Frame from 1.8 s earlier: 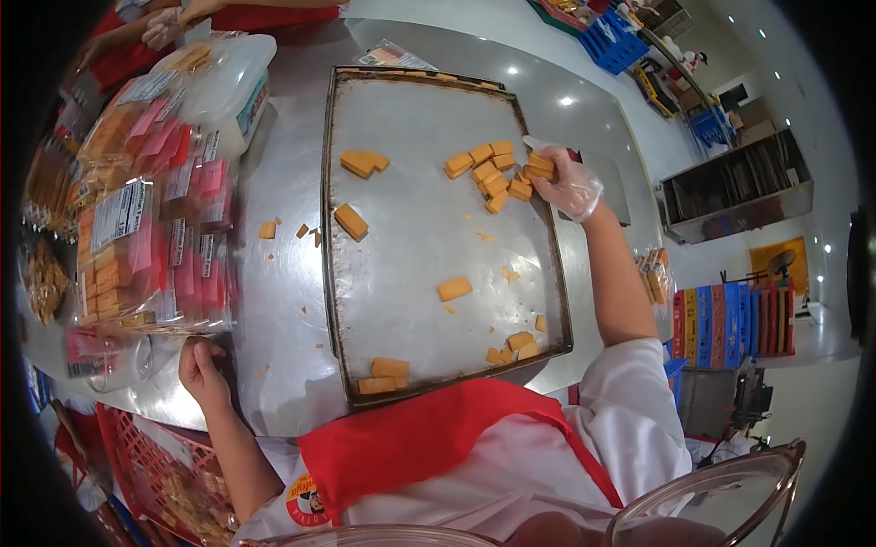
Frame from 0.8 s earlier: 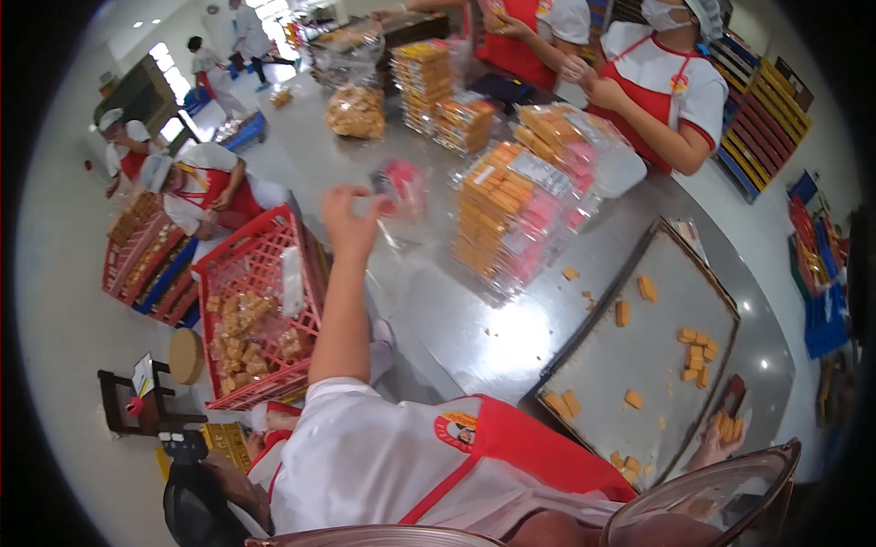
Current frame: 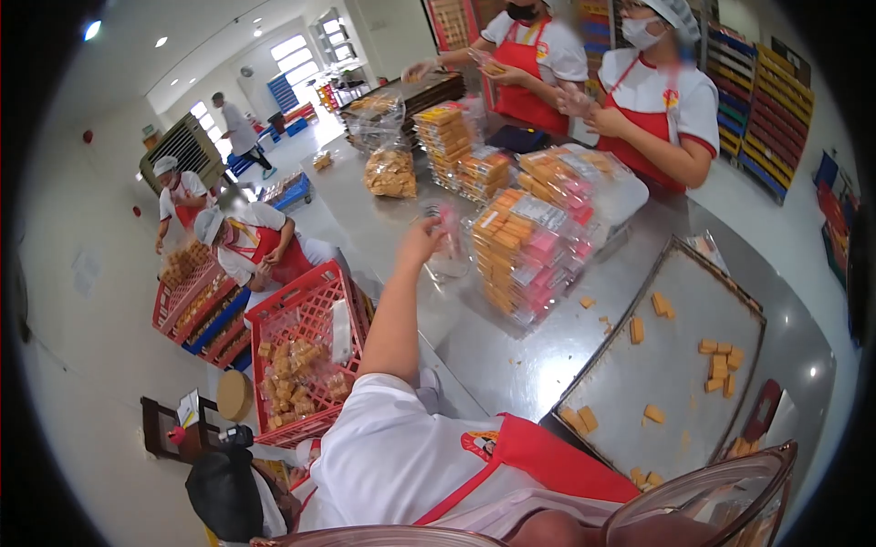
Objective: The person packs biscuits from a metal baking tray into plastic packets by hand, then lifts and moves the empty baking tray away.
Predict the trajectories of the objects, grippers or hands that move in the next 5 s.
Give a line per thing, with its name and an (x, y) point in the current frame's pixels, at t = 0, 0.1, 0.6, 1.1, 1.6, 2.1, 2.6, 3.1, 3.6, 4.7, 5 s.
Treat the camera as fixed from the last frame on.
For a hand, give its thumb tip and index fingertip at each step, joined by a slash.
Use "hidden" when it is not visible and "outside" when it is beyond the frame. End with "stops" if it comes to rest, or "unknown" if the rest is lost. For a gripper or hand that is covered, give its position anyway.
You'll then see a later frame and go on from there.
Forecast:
clear plastic packet with printed label: hidden hidden (446, 226) (448, 222) (479, 271) (587, 382) (574, 364) (589, 370) (585, 365) (597, 344) (599, 359)
stack of golden biscuits: (742, 449) (744, 451) (741, 450) (741, 448) (752, 440) (624, 382) (595, 392) (588, 379) hidden (575, 332) (570, 343)
left hand: (446, 231)/(440, 223) (445, 229)/(439, 226) (445, 223)/(442, 211) (452, 211)/(448, 212) (478, 274)/(481, 268) (579, 382)/(583, 382) (579, 363)/(577, 363) (593, 346)/(592, 348) (610, 367)/(610, 366) (568, 346)/(599, 325) (584, 368)/(615, 353)
right hand: (735, 455)/(756, 452) (734, 454)/(755, 450) (732, 453)/(754, 445) (732, 450)/(756, 442) (738, 443)/(766, 436) (614, 405)/(634, 365) (594, 406)/(589, 376) (594, 404)/(581, 390) (582, 391)/(580, 376) (578, 381)/(589, 342) (573, 372)/(587, 331)

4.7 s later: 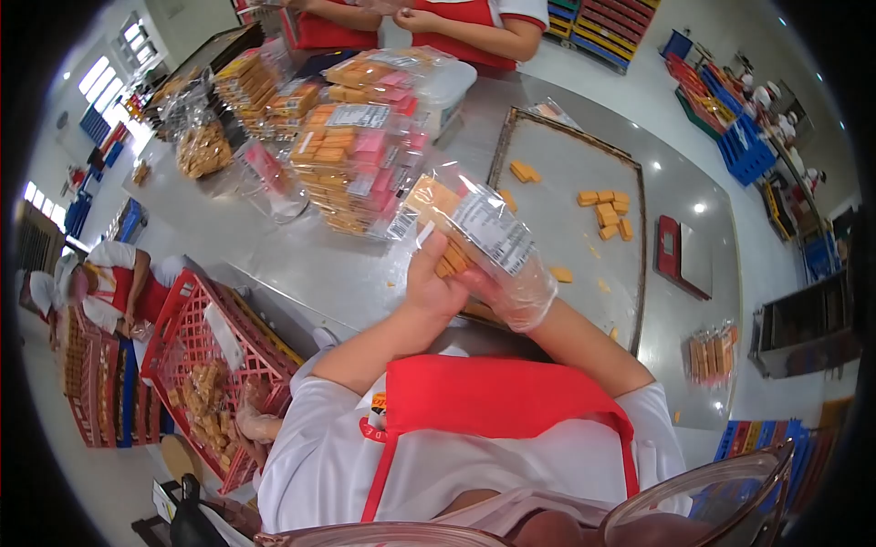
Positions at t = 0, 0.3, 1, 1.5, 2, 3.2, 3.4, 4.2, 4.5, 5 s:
clear plastic packet with printed label: (468, 223) (478, 238) (501, 272) (499, 286) (398, 257) (406, 263) (412, 261) (433, 243) (433, 245) (429, 249)
stack of golden biscuits: (438, 219) (438, 233) (455, 270) (451, 286) (397, 275) (408, 278) (410, 276) (410, 265) stops
stack of golden biscuits: (524, 172) (524, 172) (524, 172) (524, 172) (524, 172) (516, 211) (533, 189) (545, 207) (547, 206) (556, 194)
left hand: (437, 235)/(462, 202) (465, 254)/(492, 227) (450, 283)/(464, 258) (466, 295)/(461, 267) (377, 256)/(402, 239) (380, 257)/(404, 246) (385, 250)/(409, 236) (407, 251)/(414, 244) stops
right hand: (465, 270)/(459, 224) (455, 262)/(452, 209) (473, 284)/(459, 257) (474, 306)/(459, 289) (538, 183)/(538, 180) (517, 218)/(516, 205) (532, 195)/(535, 181) (547, 218)/(557, 198) (548, 214)/(560, 197) (552, 203)/(564, 186)

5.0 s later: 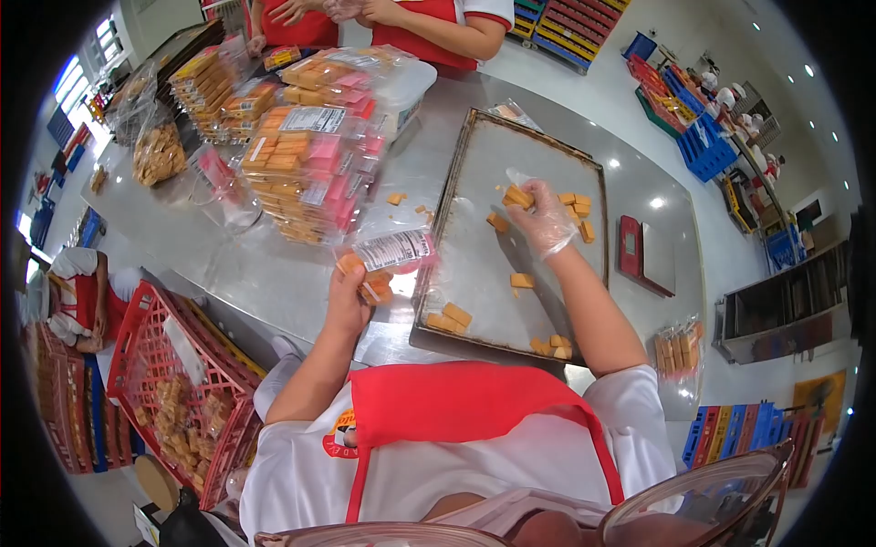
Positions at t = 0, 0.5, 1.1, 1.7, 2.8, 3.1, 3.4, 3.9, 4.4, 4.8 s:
clear plastic packet with printed label: (386, 260) (388, 263) (394, 246) (412, 274) (437, 284) (435, 290) (436, 299) (446, 306) (451, 317) (457, 314)
stack of golden biscuits: (365, 278) (367, 279) (368, 269) (385, 290) (396, 286) (391, 285) (392, 292) (403, 292) (420, 311) (424, 309)
stack of golden biscuits: (517, 198) (513, 204) (452, 247) (480, 252) (454, 287) (451, 294) (448, 295) (441, 305) (457, 325) (459, 318)
left hand: (360, 268)/(368, 251) (360, 269)/(372, 253) (367, 258)/(369, 245) (363, 259)/(389, 252) (408, 288)/(403, 272) (403, 284)/(396, 270) (413, 307)/(405, 282) (415, 308)/(417, 286) (434, 334)/(438, 299) (441, 330)/(444, 299)
right hand: (513, 208)/(526, 191) (512, 219)/(523, 197) (461, 269)/(463, 230) (482, 281)/(496, 232) (483, 301)/(469, 277) (480, 306)/(464, 283) (483, 308)/(463, 281) (471, 320)/(451, 300) (490, 323)/(470, 315) (479, 314)/(467, 310)

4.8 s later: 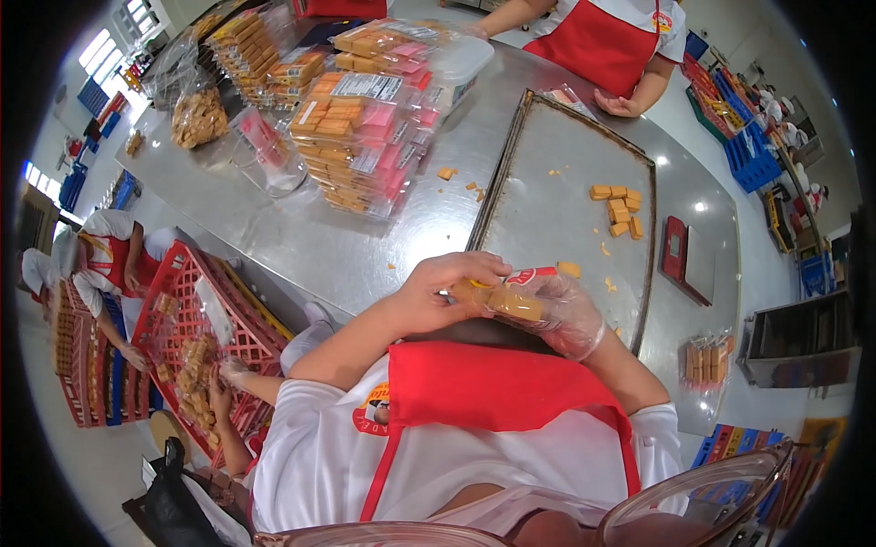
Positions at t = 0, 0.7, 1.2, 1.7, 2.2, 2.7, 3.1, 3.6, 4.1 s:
clear plastic packet with printed label: (506, 298) (504, 275) (500, 280) (489, 276) (417, 277) (413, 274) (417, 256) (453, 268) (480, 272)
stack of golden biscuits: (474, 290) (461, 268) (463, 268) (447, 270) (431, 274) (417, 277) (406, 279) (423, 284) (443, 284)
stack of golden biscuits: (516, 304) (499, 259) (485, 262) hidden hidden hidden hidden hidden hidden
golden rectangular biscuit: hidden hidden hidden hidden hidden (622, 210) (615, 211) (574, 242) (534, 265)
left hand: (488, 313)/(495, 281) (487, 283)/(487, 257) (488, 279)/(485, 251) (455, 256)/(458, 244) (379, 252)/(400, 232) (385, 252)/(399, 224) (388, 240)/(399, 217) (405, 239)/(407, 236) (431, 259)/(425, 246)
right hand: (529, 300)/(516, 295) (520, 280)/(517, 262) (501, 298)/(495, 270) (536, 287)/(525, 274) (622, 235)/(616, 231) (633, 219)/(628, 214) (622, 216)/(622, 208) (577, 245)/(582, 242) (543, 271)/(541, 266)

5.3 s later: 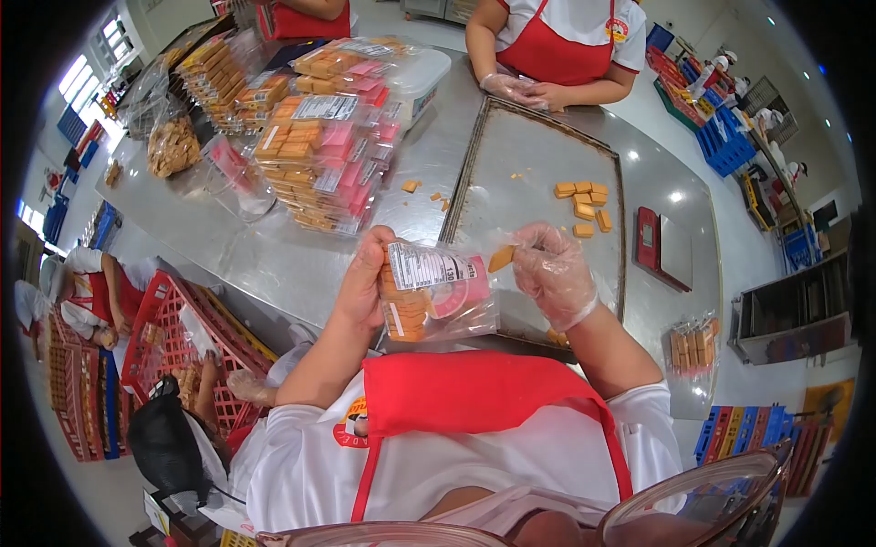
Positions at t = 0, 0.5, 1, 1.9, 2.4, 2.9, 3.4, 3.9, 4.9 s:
clear plastic packet with printed label: (435, 290) (437, 264) (426, 284) (469, 310) (479, 306) (413, 287) (351, 269) (363, 275) (368, 272)
stack of golden biscuits: (400, 301) (410, 280) (378, 272) (424, 297) hidden hidden hidden hidden hidden
golden rectangular biscuit: (501, 257) (482, 269) (464, 304) (467, 296) (444, 297) hidden hidden hidden hidden
stack of golden biscuits: hidden hidden hidden hidden hidden hidden (585, 230) (587, 209) (535, 255)
left hand: (372, 246)/(392, 241) (380, 250)/(382, 236) (377, 289)/(366, 260) (442, 310)/(433, 287) (459, 319)/(443, 253) (362, 264)/(373, 214) (344, 262)/(375, 238) (345, 274)/(381, 246) (350, 268)/(381, 246)
right hand: (519, 256)/(514, 245) (509, 271)/(505, 256) (490, 307)/(476, 288) (482, 299)/(447, 297) (456, 322)/(459, 312) (515, 338)/(489, 315) (600, 232)/(598, 226) (597, 213)/(602, 212) (539, 264)/(539, 246)

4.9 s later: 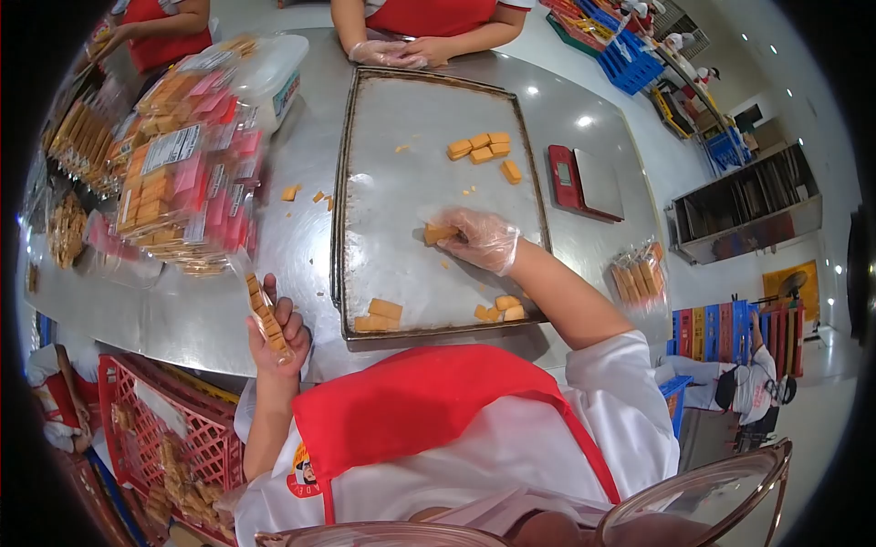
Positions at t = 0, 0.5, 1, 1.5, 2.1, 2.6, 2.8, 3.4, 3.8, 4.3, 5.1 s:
clear plastic packet with printed label: (266, 312) (268, 309) (303, 290) (302, 275) (343, 306) (344, 291) (336, 272) (318, 259) (319, 255) (311, 255) (308, 253)
stack of golden biscuits: (439, 234) (515, 162) (517, 167) (408, 245) (398, 290) (354, 291) (373, 253) (323, 259) (327, 257) (322, 257) (319, 257)
left hand: (245, 317)/(271, 276) (250, 321)/(269, 273) (292, 320)/(262, 270) (301, 303)/(230, 256) (325, 324)/(291, 264) (335, 308)/(313, 276) (328, 300)/(315, 247) (275, 257)/(304, 224) (267, 260)/(296, 225) stops
right hand: (446, 243)/(441, 223) (508, 173)/(528, 151) (506, 174)/(532, 145) (415, 282)/(416, 207) (413, 317)/(382, 269) (413, 312)/(376, 303) (410, 293)/(347, 300) (366, 305)/(343, 264) (351, 286)/(334, 231) (352, 295)/(326, 248) (340, 283)/(319, 240)

